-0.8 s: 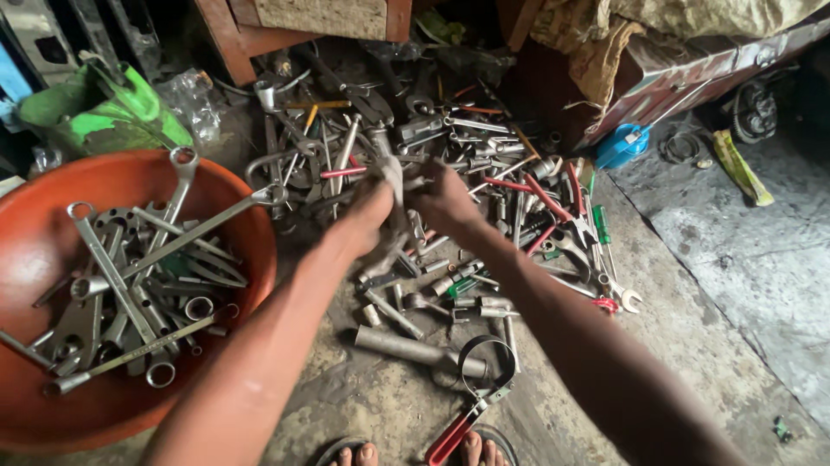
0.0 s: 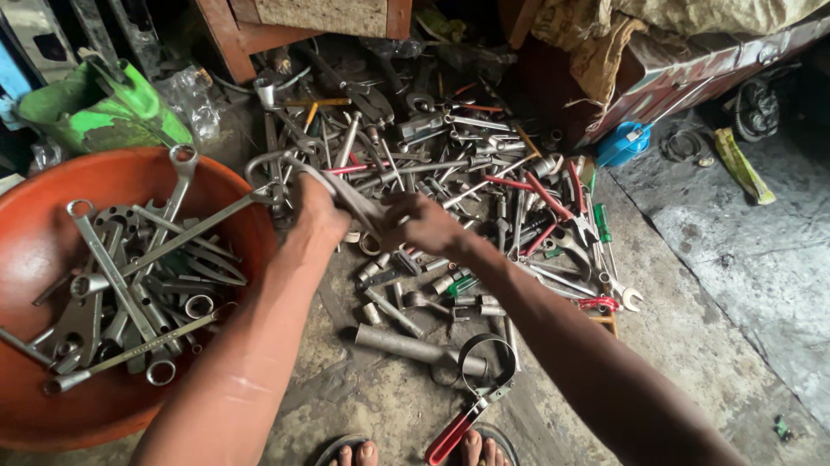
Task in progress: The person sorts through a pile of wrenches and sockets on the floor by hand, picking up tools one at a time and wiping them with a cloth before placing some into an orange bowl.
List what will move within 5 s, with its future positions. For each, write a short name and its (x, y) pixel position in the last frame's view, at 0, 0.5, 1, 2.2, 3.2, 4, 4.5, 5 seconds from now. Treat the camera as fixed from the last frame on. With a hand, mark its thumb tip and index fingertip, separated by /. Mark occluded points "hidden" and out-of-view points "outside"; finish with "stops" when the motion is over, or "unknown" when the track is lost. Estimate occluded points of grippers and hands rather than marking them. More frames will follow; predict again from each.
grey wiping cloth: (340, 198) (329, 189) (351, 199) (364, 222) (377, 248) (359, 227) (372, 254) (352, 218)
long dark steel socket wrench: (367, 214) (346, 202) (362, 196) (359, 188) (410, 190) (391, 181) (228, 224) (148, 279)
left hand: (316, 159)/(333, 167) (298, 142)/(315, 150) (343, 187)/(355, 203) (361, 192)/(371, 207) (379, 229)/(387, 231) (345, 185)/(350, 184) (359, 189)/(370, 194) (328, 196)/(351, 186)
right hand: (387, 240)/(383, 235) (359, 218)/(359, 218) (375, 217)/(383, 195) (363, 223)/(382, 194) (462, 146)/(439, 157) (442, 147)/(420, 158) (304, 183)/(303, 170) (502, 229)/(519, 227)

